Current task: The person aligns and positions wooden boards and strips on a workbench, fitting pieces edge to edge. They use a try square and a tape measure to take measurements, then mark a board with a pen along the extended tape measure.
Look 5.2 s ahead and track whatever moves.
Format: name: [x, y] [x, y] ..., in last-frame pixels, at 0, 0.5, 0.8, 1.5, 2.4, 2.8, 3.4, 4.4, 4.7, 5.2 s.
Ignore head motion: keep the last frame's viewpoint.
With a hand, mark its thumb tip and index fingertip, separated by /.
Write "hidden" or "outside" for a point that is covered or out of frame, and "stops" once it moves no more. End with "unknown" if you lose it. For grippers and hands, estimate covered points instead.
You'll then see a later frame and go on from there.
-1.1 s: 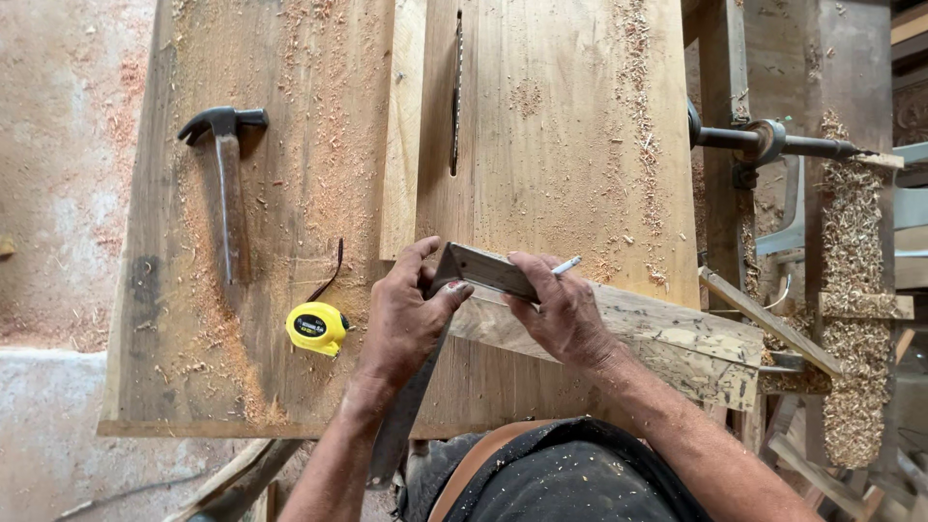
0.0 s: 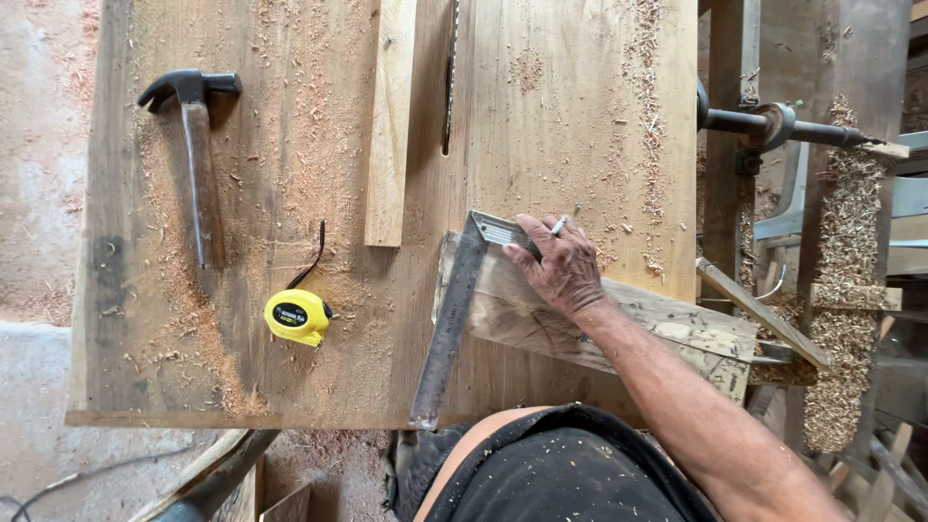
metal try square: [461, 290] [463, 291] [463, 288] [466, 282] [464, 284] [468, 278] [170, 294] [207, 304] [220, 308] [220, 308]
yellow tape measure: [296, 316] [296, 316] [296, 316] [296, 316] [296, 316] [296, 316] [296, 316] [379, 360] [654, 440] [726, 442]
dark slim pen: hidden [327, 322] [403, 318] [435, 304] [389, 408] [417, 376] [206, 397] hidden hidden [652, 386]
white cigarette: [560, 225] [565, 223] [562, 226] [560, 230] [562, 229] [597, 236] [603, 321] [589, 375] [690, 394] [729, 403]
right hand: [507, 249]/[524, 219] [508, 252]/[526, 222] [508, 254]/[527, 222] [505, 257]/[524, 225] [509, 256]/[528, 229] [527, 252]/[547, 233] [543, 331]/[550, 314] [514, 428]/[531, 364] [611, 457]/[630, 411] [669, 449]/[669, 404]

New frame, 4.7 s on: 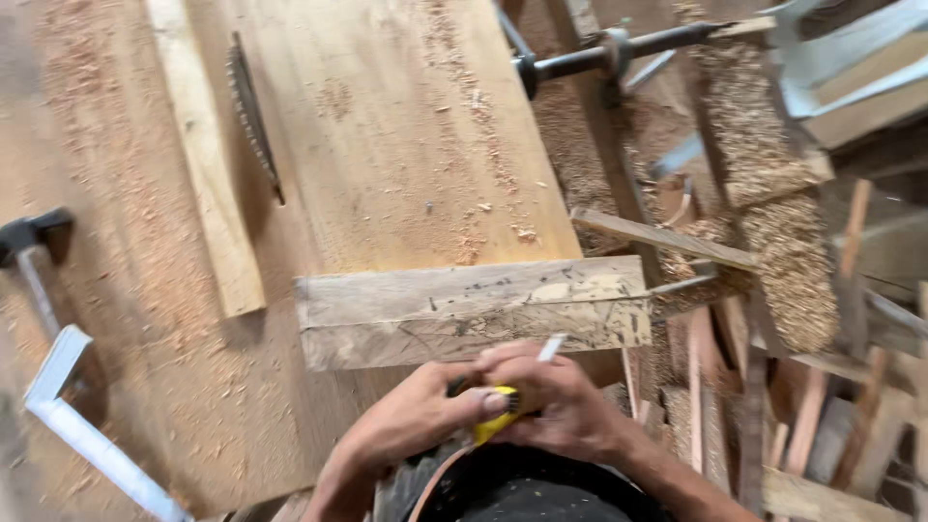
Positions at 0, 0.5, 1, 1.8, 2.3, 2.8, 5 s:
yellow tape measure: [496, 410] [600, 384] [693, 366] [680, 339] [669, 344] [696, 332] [496, 346]
dark slim pen: hidden [531, 350] [342, 335] [362, 362] [419, 349] [301, 362] [336, 374]
white cigarette: [551, 348] [623, 338] [733, 340] [710, 306] [702, 321] [728, 307] hidden
left hand: [493, 404]/[496, 397] [567, 365]/[549, 372] [375, 331]/[377, 341] [389, 349]/[383, 346] [458, 353]/[445, 352] [339, 340]/[338, 332] [346, 346]/[313, 345]
right hand: [494, 438]/[491, 387] [573, 406]/[569, 360] [682, 380]/[683, 364] [665, 339]/[672, 338] [651, 348]/[656, 349] [691, 347]/[690, 343] [653, 295]/[663, 287]

